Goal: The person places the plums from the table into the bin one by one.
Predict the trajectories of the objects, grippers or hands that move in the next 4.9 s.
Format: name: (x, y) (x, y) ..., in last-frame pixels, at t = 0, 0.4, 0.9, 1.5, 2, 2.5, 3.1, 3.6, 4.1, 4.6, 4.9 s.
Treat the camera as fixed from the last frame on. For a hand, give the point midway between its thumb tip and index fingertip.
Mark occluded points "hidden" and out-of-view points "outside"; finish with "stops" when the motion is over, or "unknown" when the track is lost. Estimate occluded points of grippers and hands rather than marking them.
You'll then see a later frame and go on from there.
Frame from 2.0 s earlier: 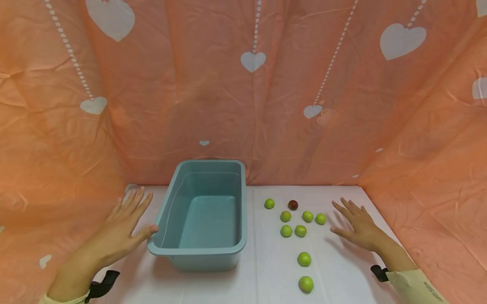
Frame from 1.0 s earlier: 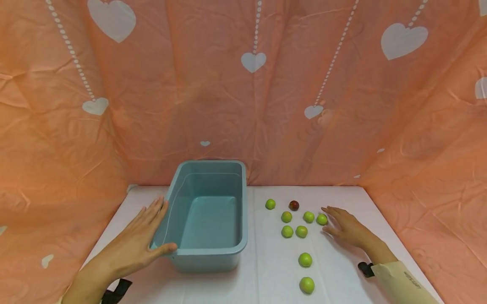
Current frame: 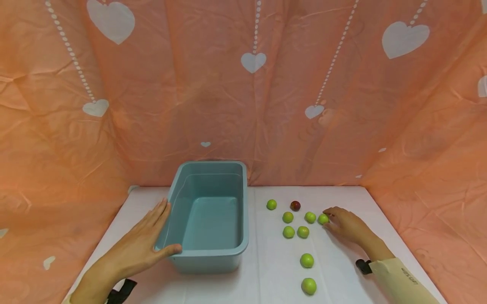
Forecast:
green plum: (323, 220) (319, 213) (302, 205) (278, 199) (265, 192) (248, 186) (231, 186) (219, 191) (211, 197) (205, 199) (203, 201)
right hand: (321, 220) (318, 214) (300, 207) (277, 202) (263, 195) (245, 188) (229, 188) (216, 193) (208, 198) (203, 201) (201, 203)

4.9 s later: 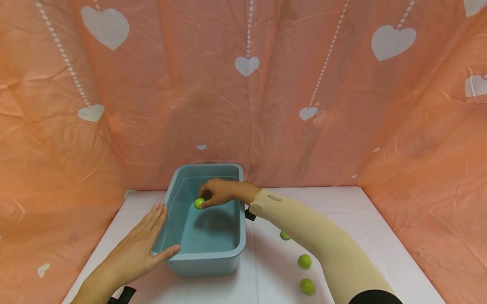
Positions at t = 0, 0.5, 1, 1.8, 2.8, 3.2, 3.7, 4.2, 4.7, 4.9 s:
green plum: (199, 203) (199, 207) (203, 212) (204, 223) stops
right hand: (197, 206) (196, 209) (200, 213) (199, 213) (206, 197) (217, 191) (239, 191) (268, 198) (290, 203) (293, 206)

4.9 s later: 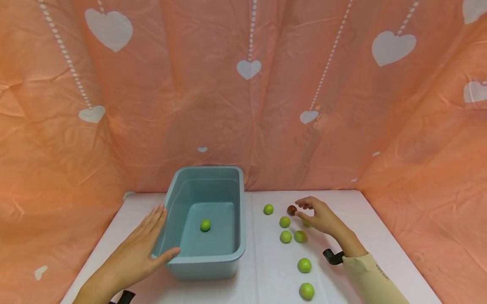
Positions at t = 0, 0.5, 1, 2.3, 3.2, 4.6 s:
green plum: (307, 223) (307, 223) (307, 223) (307, 222) (297, 210) (264, 193)
right hand: (294, 209) (300, 216) (305, 221) (305, 224) (295, 211) (263, 195)

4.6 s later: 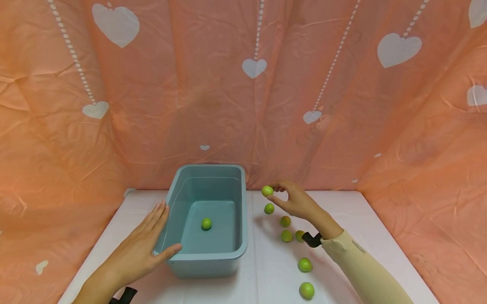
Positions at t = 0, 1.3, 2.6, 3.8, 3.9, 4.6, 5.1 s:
green plum: (267, 192) (240, 185) (218, 192) (208, 200) (208, 202) (209, 205) (216, 206)
right hand: (265, 194) (238, 187) (212, 193) (201, 202) stops

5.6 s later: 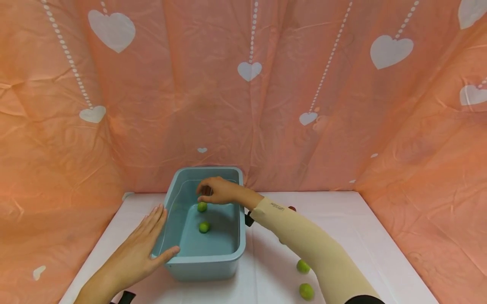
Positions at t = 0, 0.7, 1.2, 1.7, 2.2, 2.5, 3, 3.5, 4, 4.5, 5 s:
dark red plum: (292, 209) (292, 209) (292, 209) (292, 209) (292, 209) (292, 209) (292, 209) (291, 210) (291, 211) (290, 208) (281, 202)
right hand: (195, 199) (214, 187) (232, 186) (251, 189) (274, 196) (283, 202) (290, 210) (289, 213) (288, 213) (287, 211) (277, 205)

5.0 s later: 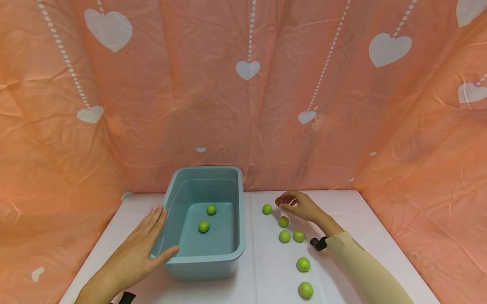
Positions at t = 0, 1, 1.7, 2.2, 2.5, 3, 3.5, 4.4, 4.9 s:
dark red plum: (280, 201) (260, 196) (248, 189) (233, 189) (225, 189) (216, 190) (205, 194) (197, 200) (196, 206)
right hand: (276, 204) (258, 200) (247, 193) (232, 191) (224, 192) (215, 192) (204, 196) (194, 203) (194, 208)

